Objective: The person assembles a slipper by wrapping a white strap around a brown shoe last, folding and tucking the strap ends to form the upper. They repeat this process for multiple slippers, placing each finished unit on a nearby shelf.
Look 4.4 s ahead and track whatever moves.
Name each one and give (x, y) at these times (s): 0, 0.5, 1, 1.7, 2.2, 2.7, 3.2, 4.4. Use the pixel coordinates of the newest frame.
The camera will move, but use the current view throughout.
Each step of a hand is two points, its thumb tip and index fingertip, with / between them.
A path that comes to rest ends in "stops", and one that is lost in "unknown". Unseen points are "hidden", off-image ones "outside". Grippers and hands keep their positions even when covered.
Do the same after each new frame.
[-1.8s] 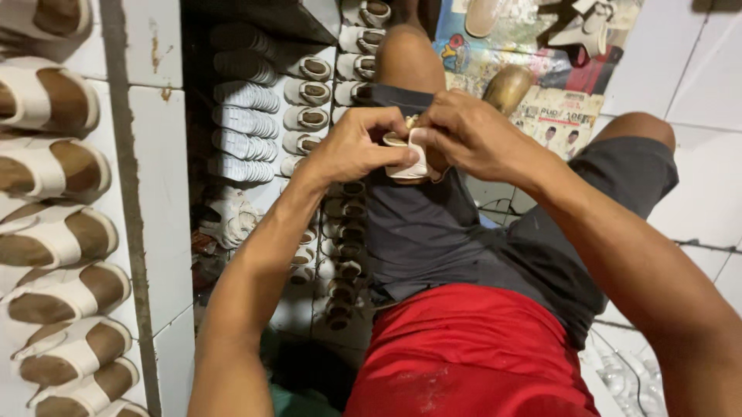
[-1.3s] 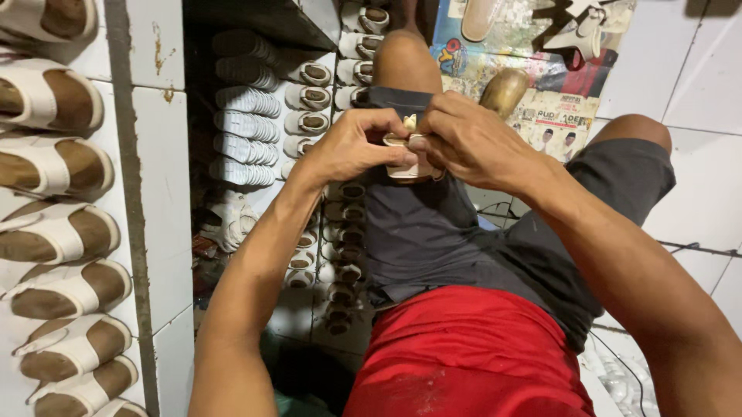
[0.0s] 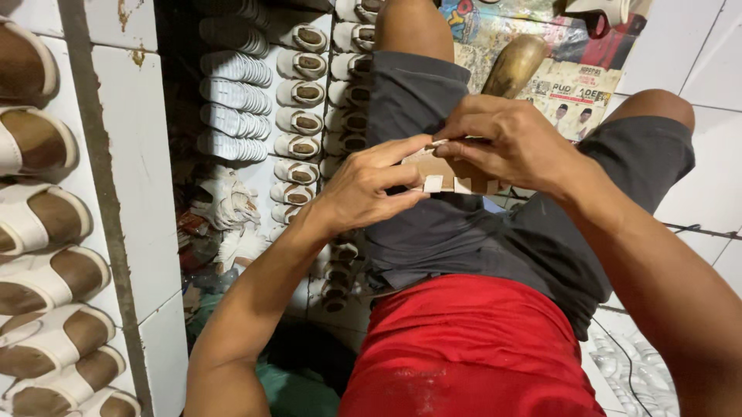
white strapped slipper on a brown last: (450, 171) (463, 157) (479, 112) (511, 130) (529, 154) (442, 144) (441, 159) (564, 95)
left hand: (420, 195)/(417, 179) (420, 192)/(410, 176) (428, 145)/(484, 128) (453, 153)/(507, 147) (465, 189)/(448, 164) (420, 168)/(406, 156) (416, 184)/(409, 168) (526, 150)/(522, 82)
right hand: (443, 150)/(437, 134) (480, 144)/(452, 100) (464, 50)/(452, 73) (516, 100)/(522, 79) (544, 176)/(530, 87) (435, 128)/(431, 110) (453, 164)/(432, 143) (565, 140)/(553, 93)

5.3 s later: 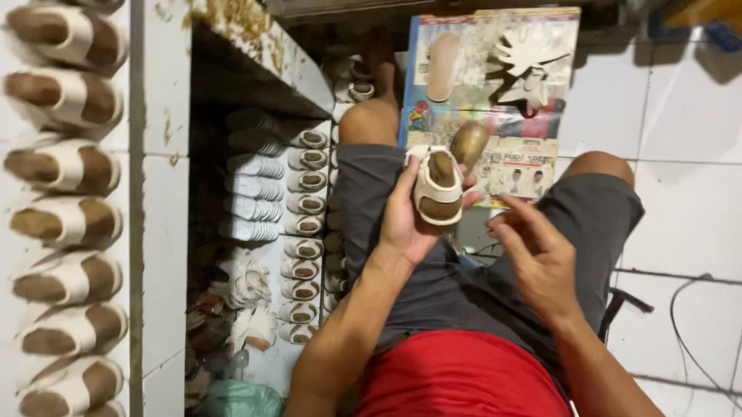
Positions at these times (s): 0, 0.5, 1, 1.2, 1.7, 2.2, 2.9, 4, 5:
white strapped slipper on a brown last: (437, 185) (443, 196) (445, 191) (445, 198) (495, 196) (473, 253) (466, 287) (453, 214) (477, 226)
left hand: (411, 158)/(450, 155) (416, 171)/(459, 165) (414, 168)/(458, 173) (417, 172)/(462, 173) (493, 238)/(482, 177) (462, 261)/(460, 227) (466, 273)/(466, 260) (412, 165)/(460, 153) (473, 243)/(473, 203)
right hand: (499, 229)/(503, 197) (470, 246)/(482, 207) (458, 250)/(486, 199) (458, 250)/(499, 195) (522, 237)/(510, 194) (494, 253)/(481, 224) (487, 280)/(476, 245) (486, 279)/(486, 243) (482, 265)/(504, 252)

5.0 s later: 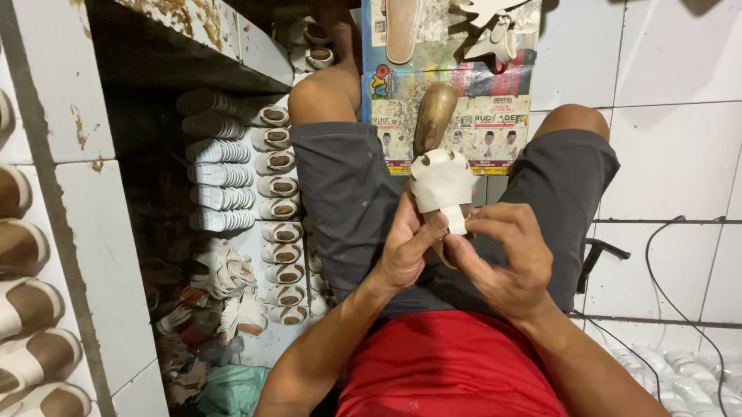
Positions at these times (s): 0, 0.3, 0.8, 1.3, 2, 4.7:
white strapped slipper on a brown last: (443, 197) (447, 238) (456, 304) (461, 336) (438, 242) outside
left hand: (440, 216)/(438, 172) (439, 239)/(443, 209) (455, 328)/(436, 270) (445, 364)/(454, 331) (464, 295)/(407, 207) outside
right hand: (450, 239)/(471, 223) (469, 240)/(482, 188) (474, 326)/(480, 273) (478, 368)/(476, 324) (458, 232)/(460, 210) unknown

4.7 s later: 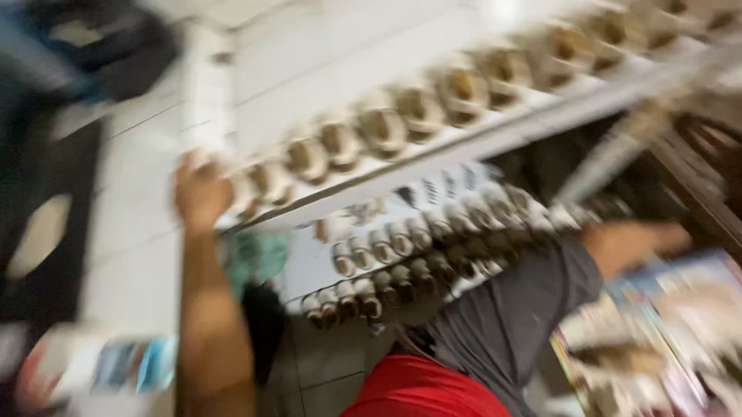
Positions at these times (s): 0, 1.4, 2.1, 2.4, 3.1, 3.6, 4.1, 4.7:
brown shoe last: hidden (673, 397) (677, 394) outside outside outside outside outside
tan insole with white rim: hidden outside (703, 360) (733, 409) outside (707, 408) (716, 392) (722, 415)
left hand: (215, 166)/(182, 147) outside outside/(688, 352) outside/(718, 389) outside outside/(701, 392) outside/(713, 389) outside

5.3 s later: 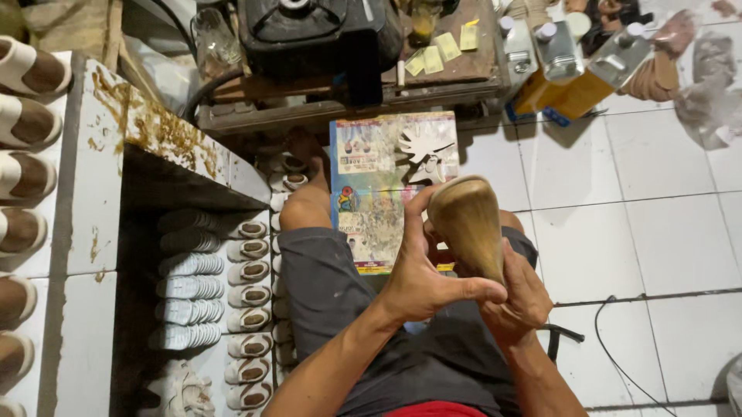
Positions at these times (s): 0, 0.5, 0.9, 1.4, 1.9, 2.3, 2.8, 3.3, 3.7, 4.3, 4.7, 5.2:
brown shoe last: (470, 232) (340, 192) (341, 194) (418, 233) (424, 241) (367, 237) (368, 253) (373, 269) (377, 281) (388, 315) (351, 278) (360, 272)
tan insole with white rim: (464, 183) (355, 190) (352, 186) (411, 189) (417, 196) hidden hidden hidden hidden (409, 310) (369, 278) (388, 291)
white multi-strap slipper upper: (425, 153) (425, 153) (425, 161) (461, 214) (466, 220) (521, 257) (456, 270) (386, 270) (435, 288) (422, 283) (445, 270) (473, 269)
left hand: (493, 294)/(446, 187) (352, 201)/(321, 171) (343, 203)/(321, 173) (438, 290)/(385, 195) (443, 290)/(395, 204) (381, 256)/(348, 203) (387, 266)/(354, 224) (394, 275)/(365, 240) (388, 295)/(365, 250) (375, 348)/(377, 264) (342, 295)/(336, 250) (367, 280)/(340, 244)
right hand: (474, 268)/(507, 242) (417, 194)/(430, 169) (413, 175)/(423, 173) (431, 268)/(454, 239) (442, 276)/(463, 252) (528, 263)/(541, 262) (479, 280)/(478, 277) (407, 310)/(416, 296) (437, 293)/(445, 290) (432, 293)/(441, 288) (434, 295)/(435, 278) (482, 290)/(482, 288)

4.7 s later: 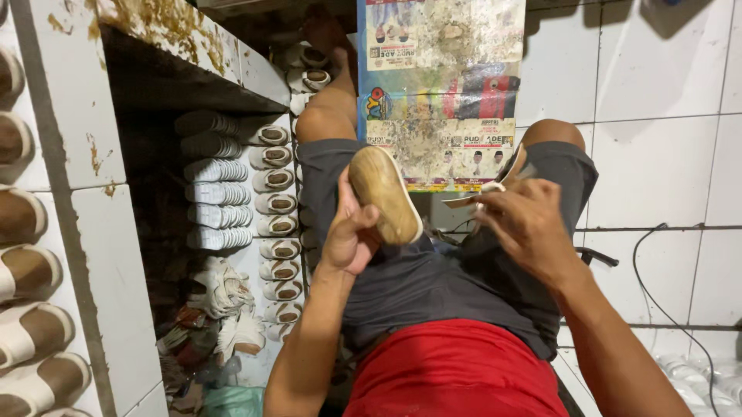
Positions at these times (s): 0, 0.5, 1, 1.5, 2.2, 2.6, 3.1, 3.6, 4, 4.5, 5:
brown shoe last: (384, 195) (394, 187) (434, 213) (442, 218) (441, 270) (438, 272) (429, 333) (433, 348) stops
tan insole with white rim: (405, 195) (424, 209) hidden hidden hidden hidden hidden hidden hidden hidden hidden
white multi-strap slipper upper: (493, 189) (529, 190) (422, 198) (435, 181) (450, 236) (446, 240) (439, 301) (442, 313) stops
left hand: (374, 214)/(367, 160) (402, 197)/(371, 153) (432, 196)/(433, 179) (465, 232)/(458, 190) (454, 298)/(448, 222) (453, 307)/(441, 226) (449, 375)/(444, 282) (457, 399)/(454, 312) (453, 384)/(440, 288) (457, 392)/(447, 302) (432, 381)/(423, 281)
right hand: (477, 216)/(482, 198) (538, 216)/(537, 213) (453, 229)/(461, 221) (455, 230)/(475, 239) (465, 250)/(471, 233) (460, 250)/(467, 251) (452, 314)/(459, 304) (450, 330)/(445, 295) (446, 326)/(441, 300) stops

